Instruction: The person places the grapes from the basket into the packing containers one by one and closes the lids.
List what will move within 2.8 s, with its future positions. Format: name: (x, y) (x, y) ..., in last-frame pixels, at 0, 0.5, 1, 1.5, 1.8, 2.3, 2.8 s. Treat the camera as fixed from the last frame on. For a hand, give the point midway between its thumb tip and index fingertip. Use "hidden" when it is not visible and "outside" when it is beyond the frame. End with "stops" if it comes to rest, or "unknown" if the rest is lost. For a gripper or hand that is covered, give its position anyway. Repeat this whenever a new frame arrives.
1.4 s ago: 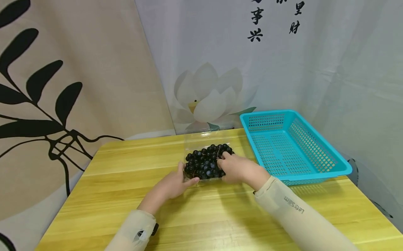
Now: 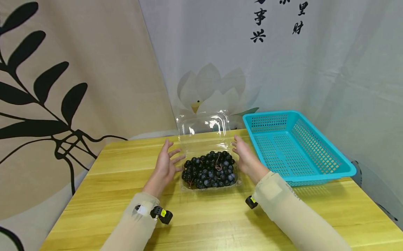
left hand: (167, 141) (175, 146) (179, 163) (181, 171) (177, 174) (182, 186) (185, 179)
right hand: (232, 137) (233, 140) (233, 159) (236, 170) (234, 170) (237, 173) (231, 170)

